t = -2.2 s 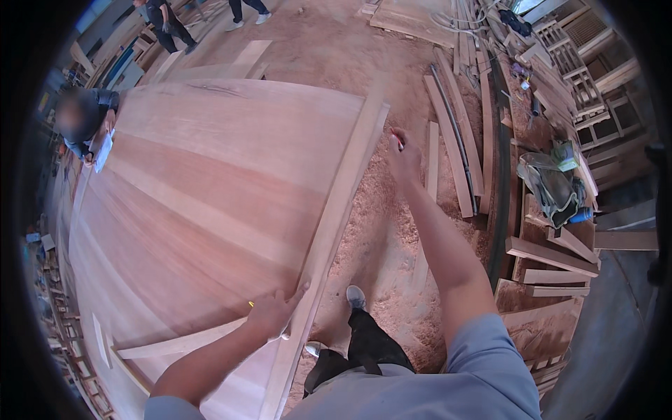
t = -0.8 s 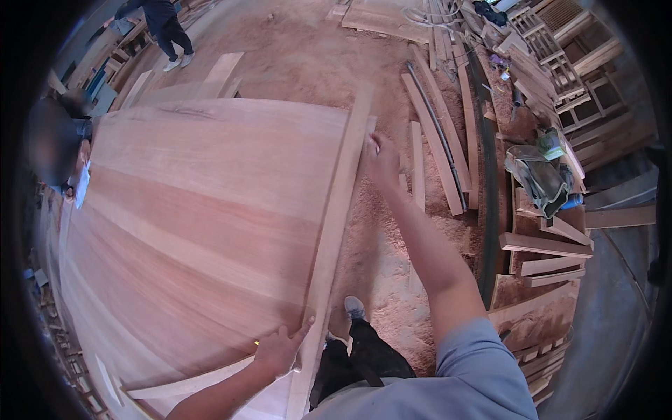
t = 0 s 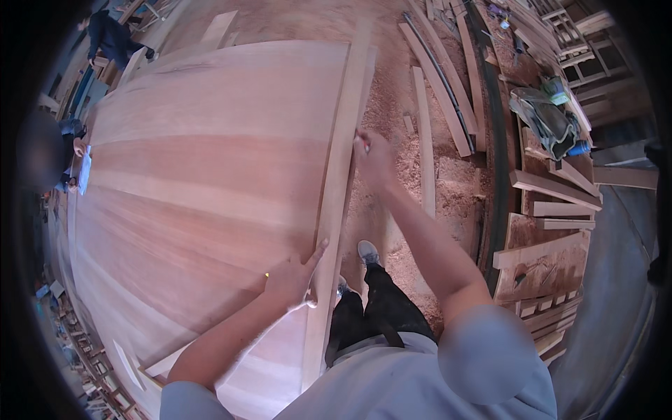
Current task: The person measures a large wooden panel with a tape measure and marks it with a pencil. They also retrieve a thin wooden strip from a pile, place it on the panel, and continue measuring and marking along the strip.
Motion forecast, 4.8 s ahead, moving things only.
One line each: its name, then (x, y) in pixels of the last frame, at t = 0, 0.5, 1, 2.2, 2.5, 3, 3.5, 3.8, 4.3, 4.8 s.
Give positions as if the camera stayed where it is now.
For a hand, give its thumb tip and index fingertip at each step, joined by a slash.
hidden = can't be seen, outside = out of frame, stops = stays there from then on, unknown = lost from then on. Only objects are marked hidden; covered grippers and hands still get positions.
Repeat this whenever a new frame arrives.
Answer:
red pencil: (364, 143) (369, 216) (365, 125) (345, 277) (348, 261) (333, 340) (331, 327) (332, 332) (338, 335) (336, 330)
blue and yellow tape measure: (267, 275) (264, 277) (266, 275) (294, 285) (303, 283) (299, 281) stops
right hand: (358, 139)/(359, 133) (360, 207)/(360, 197) (357, 123)/(359, 120) (341, 280)/(343, 265) (341, 262)/(343, 249) (331, 339)/(330, 327) (328, 326)/(331, 313) (329, 328)/(329, 316) (334, 333)/(332, 320) (332, 326)/(332, 315)

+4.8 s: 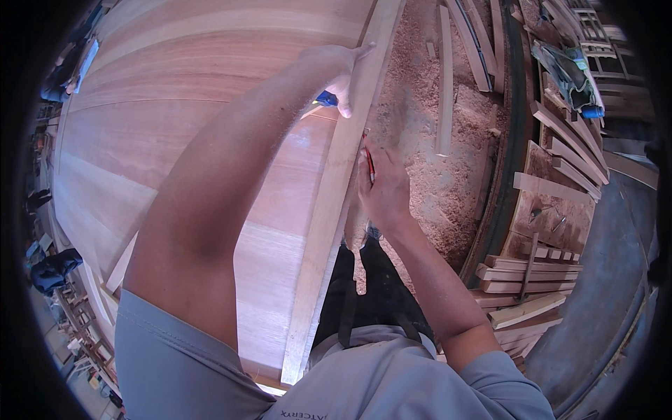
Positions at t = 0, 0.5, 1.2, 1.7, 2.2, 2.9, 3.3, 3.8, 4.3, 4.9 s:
red pencil: (370, 165) (349, 253) (371, 294) (379, 233) (370, 177) (376, 142) (375, 134) (377, 131) (353, 233) (311, 377)
blue and yellow tape measure: (326, 99) (324, 99) (315, 113) (272, 223) (248, 311) (256, 301) (255, 304) (255, 304) (286, 327) (280, 318)
left hand: (340, 111)/(370, 45) (337, 110)/(370, 43) (336, 113)/(359, 56) (290, 322)/(299, 272) (289, 326)/(297, 279) (302, 310)/(295, 272) (297, 325)/(303, 280) (296, 325)/(303, 281) (296, 330)/(303, 281) (296, 328)/(302, 275)
right hand: (365, 158)/(367, 139) (346, 246)/(346, 219) (365, 291)/(367, 272) (374, 234)/(375, 219) (365, 174)/(364, 160) (367, 146)/(371, 130) (367, 137)/(372, 121) (369, 134)/(371, 121) (343, 237)/(348, 219) (307, 375)/(305, 367)

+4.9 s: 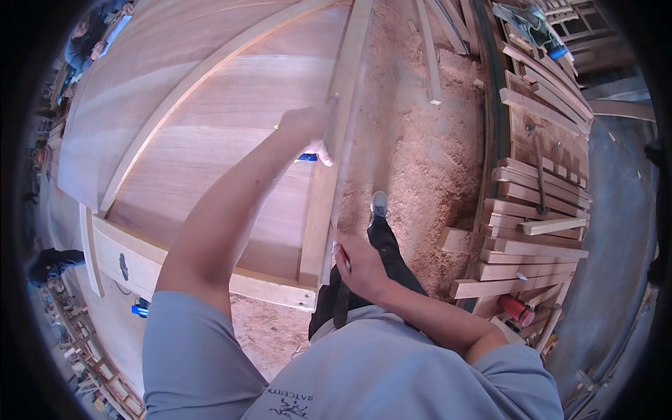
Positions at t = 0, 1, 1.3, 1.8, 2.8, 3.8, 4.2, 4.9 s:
red pencil: (343, 253) (332, 287) (343, 324) (323, 290) (306, 337) (348, 300) (333, 242) (317, 175)
blue and yellow tape measure: (307, 156) (300, 147) (301, 143) (217, 256) (177, 288) (187, 291) (197, 240) (190, 195)
large braced wooden set square: (353, 44) (353, 44) (353, 44) (342, 85) (333, 41) (357, 27) (335, 1) outside
left hand: (324, 166)/(333, 96) (326, 157)/(333, 90) (326, 153)/(333, 89) (235, 218)/(233, 210) (153, 264)/(165, 275) (160, 267)/(174, 271) (174, 220)/(187, 207) (178, 171)/(189, 174)
right hand: (338, 250)/(336, 232) (331, 280)/(332, 262) (342, 319)/(342, 302) (311, 292)/(314, 285) (270, 347)/(282, 326) (314, 306)/(316, 282) (322, 236)/(323, 222) (294, 173)/(305, 173)

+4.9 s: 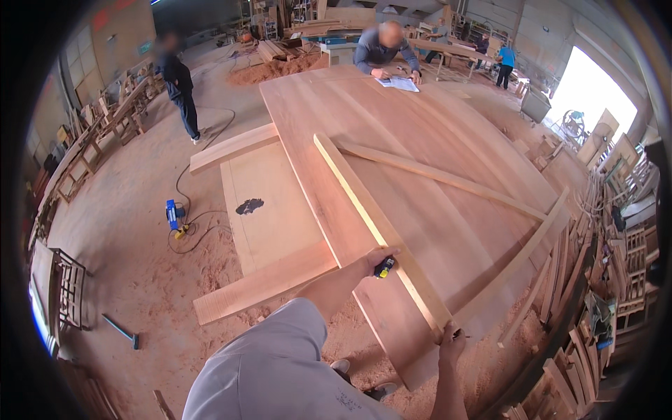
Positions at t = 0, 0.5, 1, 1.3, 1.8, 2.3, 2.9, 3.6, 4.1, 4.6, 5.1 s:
red pencil: (457, 334) hidden hidden hidden hidden hidden (324, 400) (335, 368) outside (406, 395) (425, 398)
blue and yellow tape measure: (384, 267) (328, 344) (312, 381) (337, 394) (345, 383) (289, 361) (279, 382) (286, 354) (319, 248) (332, 244) (335, 247)
large braced wooden set square: (531, 247) (517, 235) (465, 289) stops
left hand: (399, 249)/(397, 257) (344, 325)/(345, 332) (315, 361)/(320, 369) (342, 377)/(340, 376) (340, 392)/(355, 372) (292, 365)/(308, 355) (287, 380)/(294, 383) (295, 365)/(300, 369) (326, 255)/(319, 252) (334, 239)/(327, 233) (338, 242)/(329, 235)
right hand: (451, 323)/(448, 327) (453, 297)/(452, 307) (397, 360)/(397, 357) (350, 393)/(346, 390) (359, 383)/(355, 380) (299, 368)/(304, 365) (291, 392)/(296, 390) (298, 368)/(307, 378) (430, 416)/(429, 416) (423, 390)/(419, 391) (423, 382)/(417, 385)

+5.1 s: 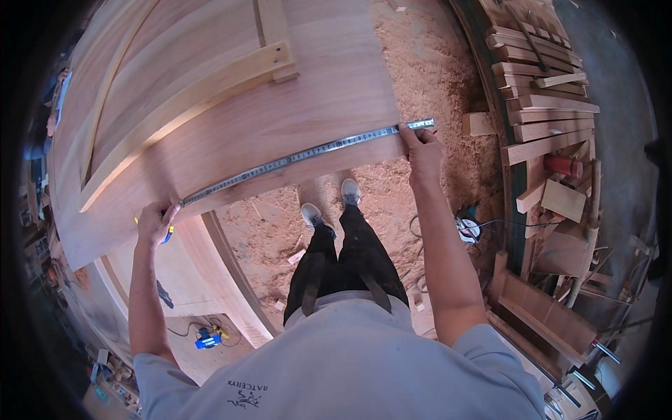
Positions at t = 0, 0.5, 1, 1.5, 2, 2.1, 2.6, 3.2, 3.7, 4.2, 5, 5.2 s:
red pencil: (430, 131) (433, 140) (433, 147) (431, 146) (428, 146) (429, 146) (419, 152) stops
blue and yellow tape measure: (165, 234) (166, 232) (168, 231) (167, 230) (167, 225) (167, 224) (168, 223) (169, 223) (171, 218) stops
right hand: (403, 125)/(405, 133) (403, 134)/(405, 137) (403, 141)/(405, 142) (399, 142)/(404, 143) stops

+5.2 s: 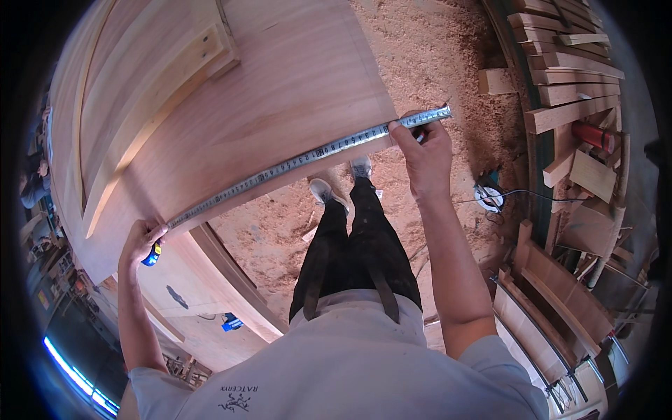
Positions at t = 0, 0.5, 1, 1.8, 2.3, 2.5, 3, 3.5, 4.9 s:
red pencil: (424, 134) (430, 124) (435, 126) (431, 128) (431, 128) (431, 128) (431, 128) hidden hidden
blue and yellow tape measure: (151, 254) (152, 249) (152, 249) (153, 247) (153, 248) (153, 248) (153, 247) (148, 258) (137, 260)
left hand: (165, 226)/(161, 240) (164, 228)/(161, 242) (164, 228)/(160, 243) (163, 228)/(160, 243) (163, 229)/(160, 243) (163, 229)/(160, 243) (163, 229)/(159, 244) (171, 228)/(164, 241) (144, 239)/(135, 244)
right hand: (389, 126)/(399, 120) (391, 126)/(401, 122) (392, 127)/(404, 118) (392, 127)/(399, 116) (392, 127)/(399, 116) (392, 127)/(400, 116) (392, 127)/(399, 116) (410, 128)/(417, 119) (448, 97)/(447, 90)

